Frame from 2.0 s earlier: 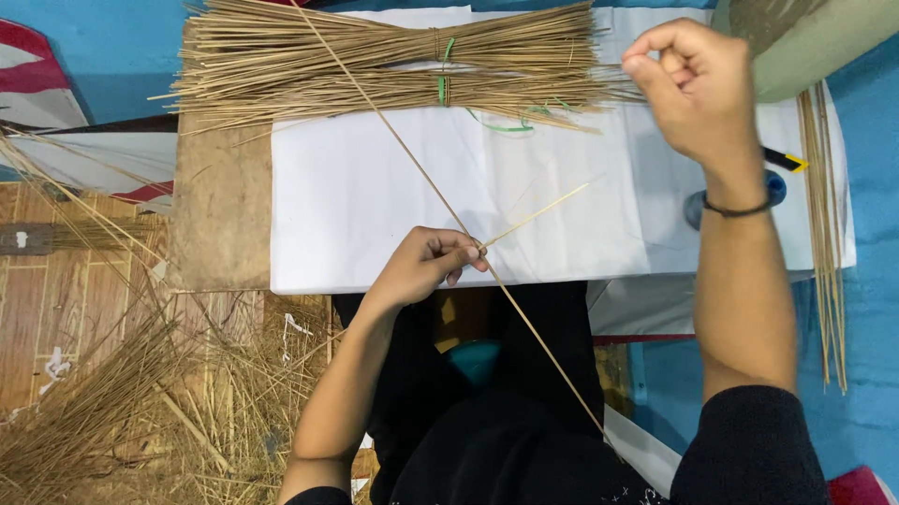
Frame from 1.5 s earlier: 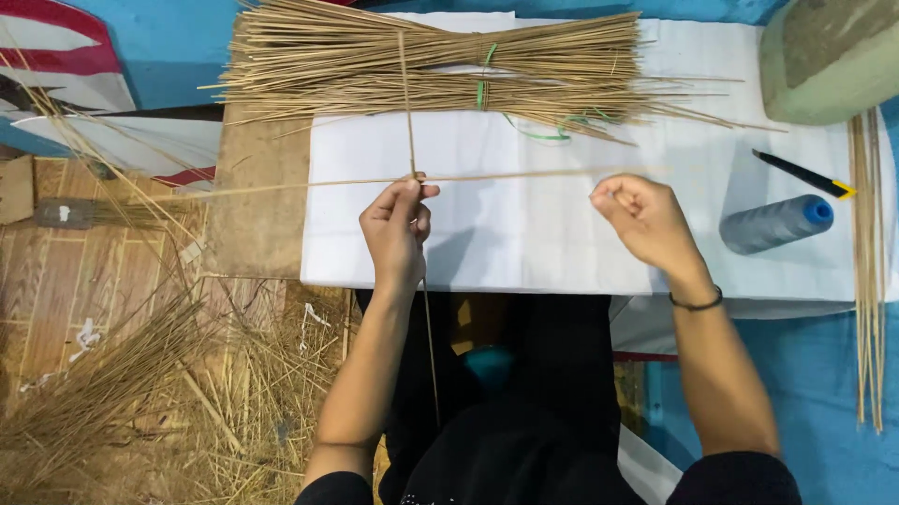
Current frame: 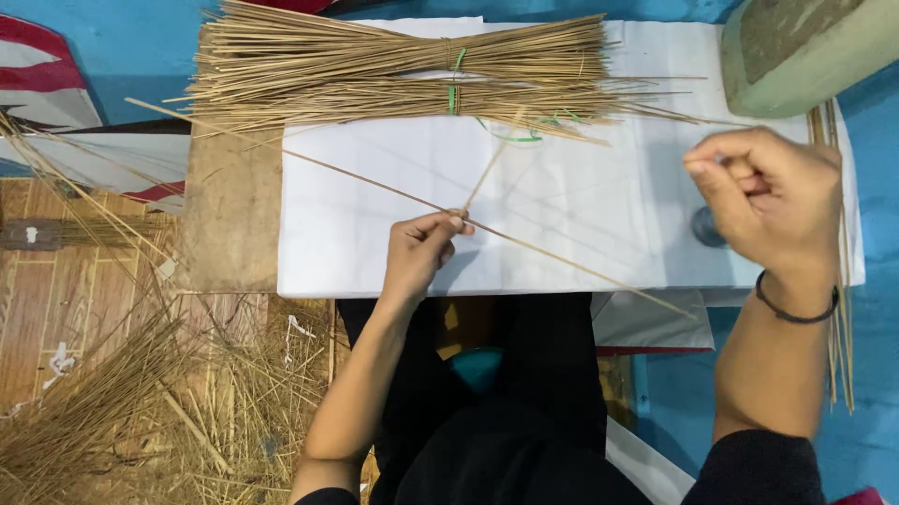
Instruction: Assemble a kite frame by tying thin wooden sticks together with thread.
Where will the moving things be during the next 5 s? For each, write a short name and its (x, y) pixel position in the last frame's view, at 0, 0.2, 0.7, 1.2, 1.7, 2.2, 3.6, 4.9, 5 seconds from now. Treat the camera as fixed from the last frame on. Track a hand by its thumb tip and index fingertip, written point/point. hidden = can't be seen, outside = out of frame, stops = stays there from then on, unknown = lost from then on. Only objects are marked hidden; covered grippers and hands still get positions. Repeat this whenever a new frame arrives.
crossed thin wooden sticks (kite frame): (462, 216) (425, 198) (392, 194) (465, 244) (456, 232) (392, 185) (480, 253) (466, 243) (471, 250)
left hand: (458, 222)/(469, 226) (423, 204)/(429, 212) (389, 196)/(395, 203) (462, 246)/(470, 258) (452, 238)/(455, 245) (391, 192)/(399, 185) (477, 260)/(486, 237) (459, 240)/(462, 242) (465, 251)/(468, 251)
right hand: (692, 158)/(695, 153) (659, 212)/(660, 201) (658, 211)/(660, 205) (705, 91)/(710, 105) (596, 141)/(600, 143) (597, 219)/(596, 216) (653, 49)/(654, 53) (691, 73)/(697, 83) (653, 45)/(659, 51)

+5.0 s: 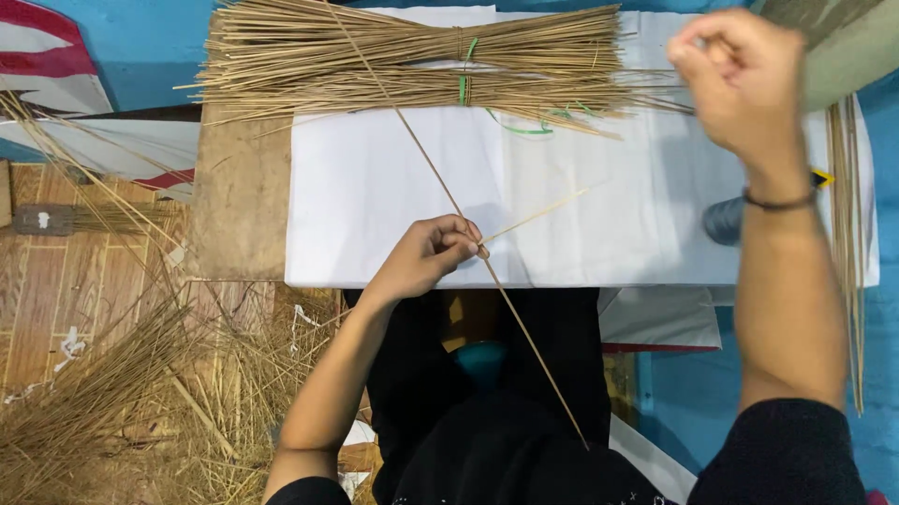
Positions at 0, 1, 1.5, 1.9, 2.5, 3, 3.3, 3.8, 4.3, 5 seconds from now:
crossed thin wooden sticks (kite frame): (480, 245) (420, 184) (480, 240) (470, 232) (399, 176) (405, 177) stops
left hand: (475, 245)/(478, 246) (417, 191)/(415, 184) (477, 240)/(475, 246) (465, 234)/(466, 231) (381, 176)/(394, 162) (390, 183)/(402, 169) (401, 186)/(402, 170) (381, 183)/(401, 181) (418, 200)/(409, 173) (404, 194)/(393, 177)
right hand: (672, 40)/(679, 47) (679, 254)/(674, 242) (693, 51)/(696, 62) (599, 120)/(600, 121) (600, 220)/(597, 217) (602, 214)/(599, 211) (604, 216)/(601, 214) (604, 220)/(601, 219) (601, 219)/(600, 216) (595, 224)/(593, 220)

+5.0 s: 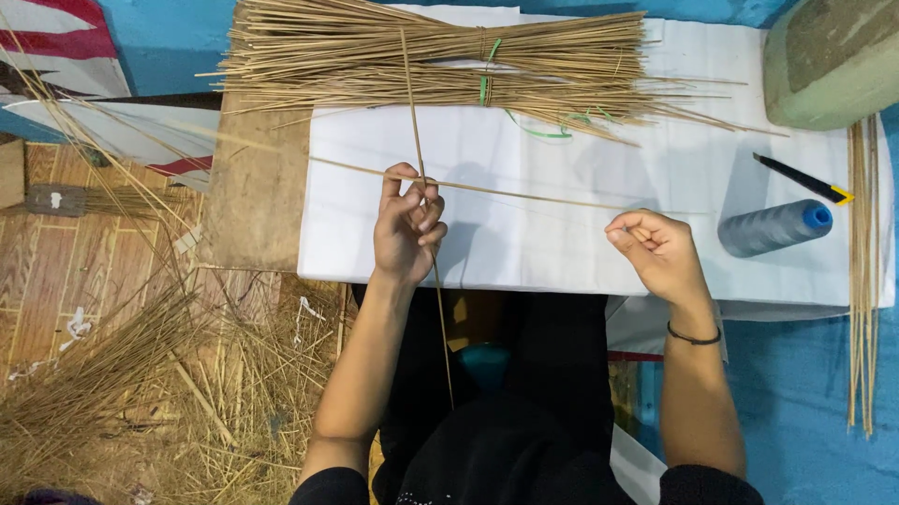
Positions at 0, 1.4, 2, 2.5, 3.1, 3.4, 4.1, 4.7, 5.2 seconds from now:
crossed thin wooden sticks (kite frame): (423, 180) (500, 258) (430, 187) (491, 244) (401, 177) (448, 187) (500, 247) (441, 182) (437, 180)
left hand: (420, 192)/(410, 174) (479, 273)/(487, 252) (431, 202)/(414, 187) (472, 255)/(481, 239) (403, 192)/(387, 172) (444, 200)/(434, 184) (470, 276)/(489, 237) (443, 197)/(427, 182) (436, 194)/(421, 177)
right hand: (609, 231)/(608, 227) (635, 73)/(642, 72) (619, 276)/(617, 271) (683, 158)/(685, 157) (557, 243)/(550, 241) (636, 267)/(633, 260) (587, 139)/(591, 129) (641, 261)/(637, 263) (626, 260)/(621, 265)

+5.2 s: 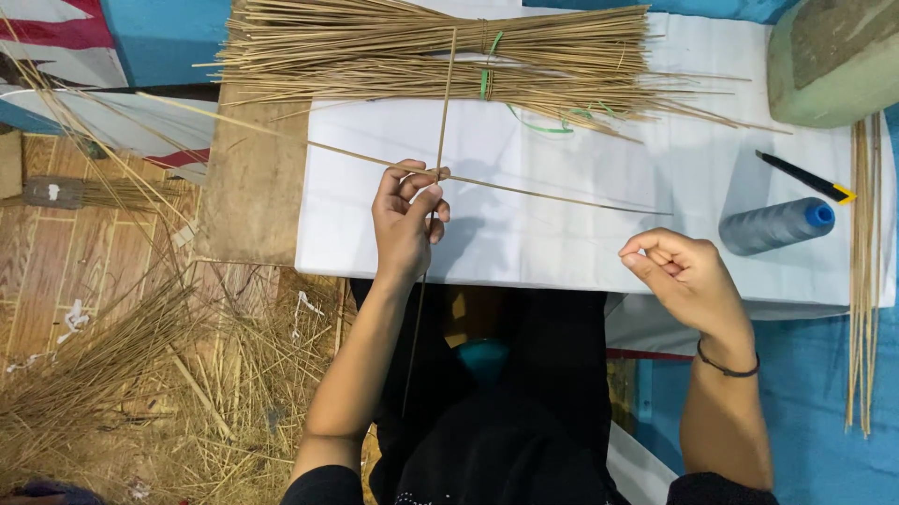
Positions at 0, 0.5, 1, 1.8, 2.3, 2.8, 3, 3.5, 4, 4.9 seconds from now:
crossed thin wooden sticks (kite frame): (438, 174) (436, 173) (426, 166) (424, 162) (421, 167) (419, 181) (426, 183) (431, 149) (390, 88) (419, 164)
thin gray thread: hidden hidden hidden (544, 224) (549, 228) (545, 229) (551, 227) (559, 197) (570, 162) hidden
left hand: (437, 188)/(423, 171) (438, 188)/(422, 172) (428, 180)/(406, 167) (427, 177)/(405, 164) (423, 182)/(400, 171) (420, 190)/(405, 196) (431, 191)/(420, 196) (434, 156)/(412, 153) (393, 96)/(363, 86) (417, 173)/(403, 151)
right hand: (628, 257)/(623, 262) (646, 265)/(641, 267) (650, 280)/(644, 274) (647, 284)/(643, 279) (658, 277)/(653, 272) (658, 270)/(657, 269) (664, 269)/(661, 267) (675, 256)/(673, 250) (670, 200)/(668, 199) (660, 259)/(655, 257)

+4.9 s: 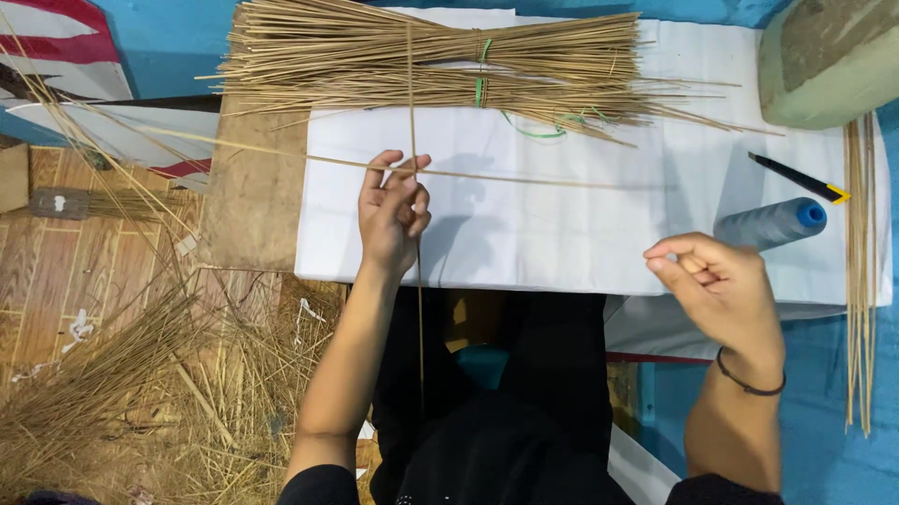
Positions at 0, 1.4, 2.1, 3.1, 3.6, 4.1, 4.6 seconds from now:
crossed thin wooden sticks (kite frame): (416, 171) (450, 177) (494, 145) (456, 168) (452, 176) (454, 179) (447, 182)
left hand: (414, 180)/(400, 159) (450, 192)/(451, 190) (493, 154)/(506, 150) (452, 179)/(453, 162) (437, 177)/(452, 167) (439, 179)/(454, 166) (432, 185)/(444, 169)
right hand: (653, 261)/(649, 260) (492, 34)/(451, 58) (529, 175)/(486, 173) (459, 235)/(458, 198) (532, 223)/(519, 211) (505, 216)/(534, 175) (493, 209)/(479, 210)

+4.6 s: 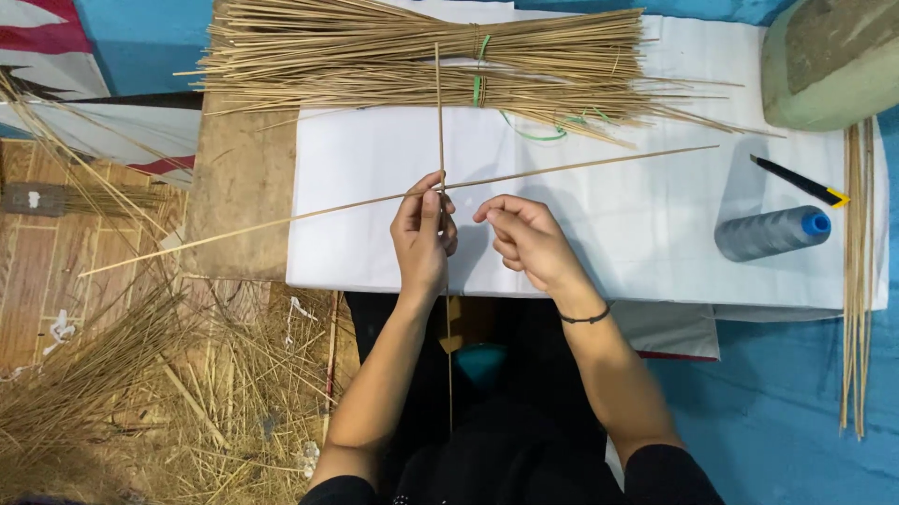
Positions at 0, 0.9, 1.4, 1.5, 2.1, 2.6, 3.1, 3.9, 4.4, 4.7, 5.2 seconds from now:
crossed thin wooden sticks (kite frame): (442, 188) (448, 191) (411, 177) (428, 196) (468, 251) (467, 222) (479, 230) (482, 230) (480, 226) (494, 246) (478, 229)
left hand: (427, 191)/(440, 174) (433, 195)/(445, 180) (395, 176)/(410, 171) (414, 192)/(431, 191) (467, 240)/(470, 265) (455, 214)/(465, 229) (473, 222)/(482, 232) (473, 224)/(490, 219) (471, 218)/(482, 222) (488, 240)/(496, 246) (474, 234)/(484, 212)
right hand: (490, 215)/(476, 216) (528, 208)/(515, 207) (714, 185)/(716, 174) (727, 162)/(737, 162) (597, 172)/(596, 146) (511, 231)/(505, 227) (557, 216)/(553, 215) (505, 231)/(501, 225) (575, 264)/(567, 260) (565, 203)/(567, 195) (530, 199)/(532, 200)

